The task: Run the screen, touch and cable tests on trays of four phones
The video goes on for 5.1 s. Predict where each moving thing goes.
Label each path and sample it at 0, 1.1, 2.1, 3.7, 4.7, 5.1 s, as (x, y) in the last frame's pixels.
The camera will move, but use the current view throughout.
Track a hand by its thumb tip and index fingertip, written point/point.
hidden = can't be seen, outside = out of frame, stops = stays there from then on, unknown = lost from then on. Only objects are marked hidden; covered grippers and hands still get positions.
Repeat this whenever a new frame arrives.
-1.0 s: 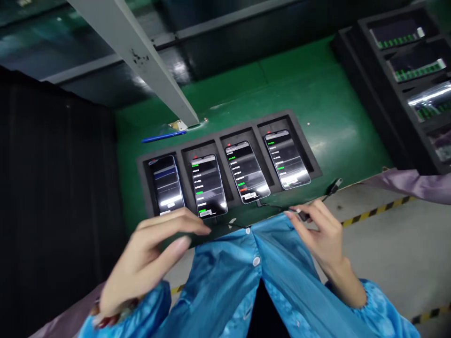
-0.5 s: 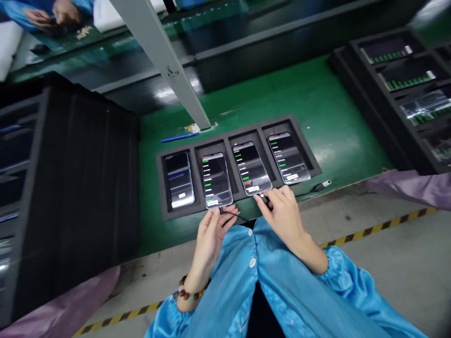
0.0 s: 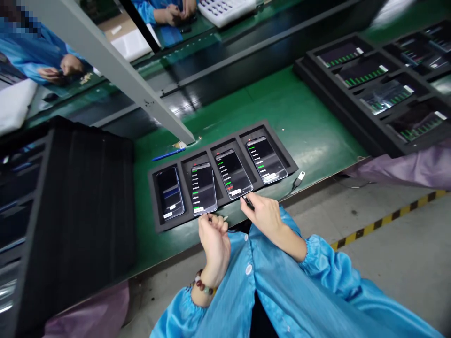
bunch of black USB adapter cables: (252, 207) (245, 204) (300, 117) stops
left hand: (210, 209)/(211, 220) (244, 203)/(240, 200) (183, 202)/(184, 187) (144, 197)/(150, 206) (214, 175)/(221, 161) (188, 184)/(197, 171)
right hand: (242, 200)/(247, 205) (249, 204)/(247, 213) (277, 150)/(267, 143) (277, 141)/(281, 155) (276, 158)/(267, 160) (258, 171)/(247, 171)

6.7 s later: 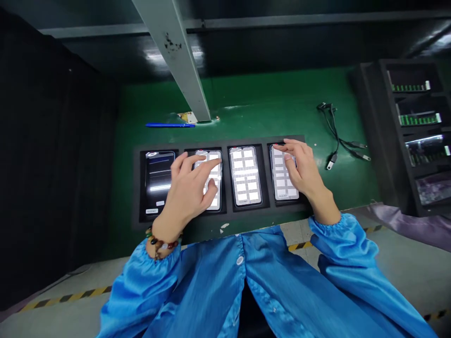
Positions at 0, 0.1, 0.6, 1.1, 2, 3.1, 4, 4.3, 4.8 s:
left hand: (211, 180)/(222, 162) (221, 174)/(232, 157) (226, 179)/(238, 163) (228, 211)/(242, 194) (252, 218)/(266, 205) (247, 188)/(261, 176) (248, 189)/(261, 180) (245, 169)/(256, 158) (246, 163)/(258, 148)
right hand: (286, 155)/(277, 149) (285, 154)/(276, 148) (284, 168)/(273, 161) (289, 200)/(275, 192) (316, 207)/(305, 200) (313, 205)/(302, 202) (312, 194)/(300, 183) (307, 176)/(297, 166) (302, 159)/(293, 148)

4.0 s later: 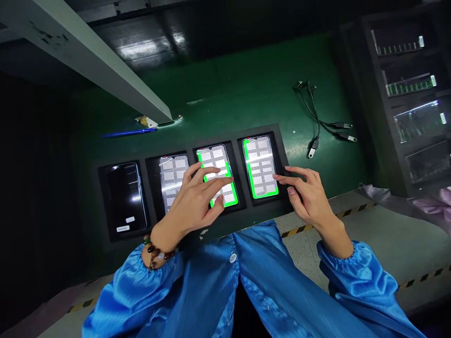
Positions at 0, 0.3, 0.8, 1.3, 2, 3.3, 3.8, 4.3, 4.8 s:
left hand: (219, 195)/(233, 182) (212, 174)/(226, 159) (214, 167)/(226, 148) (214, 178)/(229, 164) (195, 171)/(205, 153) (204, 175)/(216, 154) (207, 203)/(222, 187) (212, 221)/(230, 209) (211, 222)/(232, 210)
right hand: (290, 189)/(276, 180) (283, 171)/(272, 161) (275, 153)/(265, 142) (280, 162)/(270, 151) (253, 158)/(244, 149) (267, 165)/(257, 153) (277, 191)/(263, 181) (281, 204)/(266, 196) (280, 203)/(264, 192)

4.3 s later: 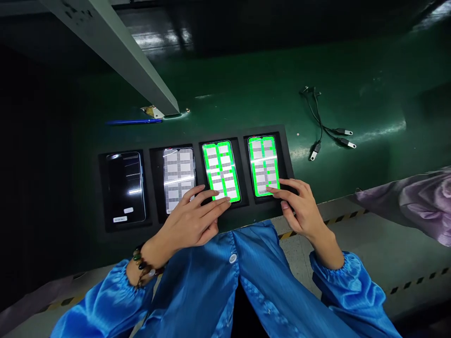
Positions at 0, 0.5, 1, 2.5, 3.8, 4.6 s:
left hand: (214, 216)/(233, 204) (213, 216)/(234, 205) (215, 205)/(231, 194) (204, 190)/(220, 176) (212, 183)/(222, 169) (203, 183)/(213, 166)
right hand: (283, 202)/(269, 194) (282, 202)/(267, 189) (286, 198)/(274, 185) (276, 184)/(265, 171) (275, 174)/(262, 159) (266, 171)/(253, 158)

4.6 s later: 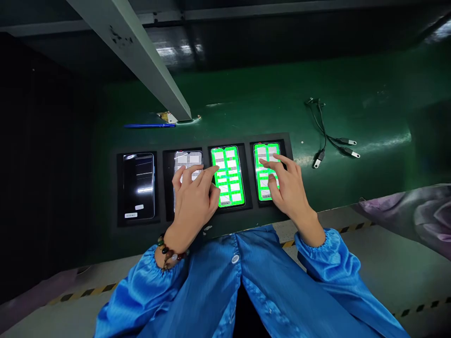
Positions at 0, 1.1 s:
left hand: (210, 185)/(220, 169) (221, 183)/(232, 171)
right hand: (271, 176)/(259, 164) (293, 177)/(282, 169)

